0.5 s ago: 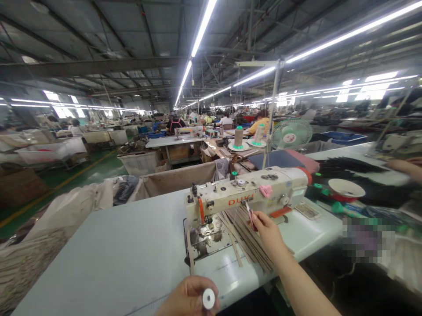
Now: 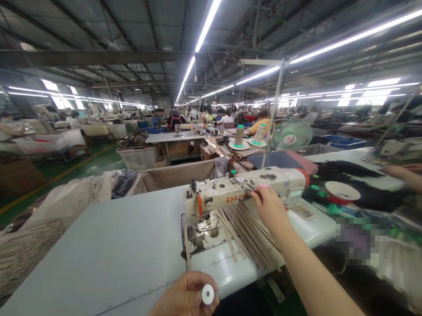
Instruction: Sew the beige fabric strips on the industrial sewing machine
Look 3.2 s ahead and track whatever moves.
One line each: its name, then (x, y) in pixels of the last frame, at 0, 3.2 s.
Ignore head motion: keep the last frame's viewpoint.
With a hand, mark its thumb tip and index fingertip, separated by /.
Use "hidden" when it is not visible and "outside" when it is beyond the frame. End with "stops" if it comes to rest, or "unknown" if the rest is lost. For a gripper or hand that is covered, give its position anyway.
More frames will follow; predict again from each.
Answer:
thread snips with red handle: (250, 187) outside
right hand: (252, 192)/(252, 193) (201, 308)/(183, 302)

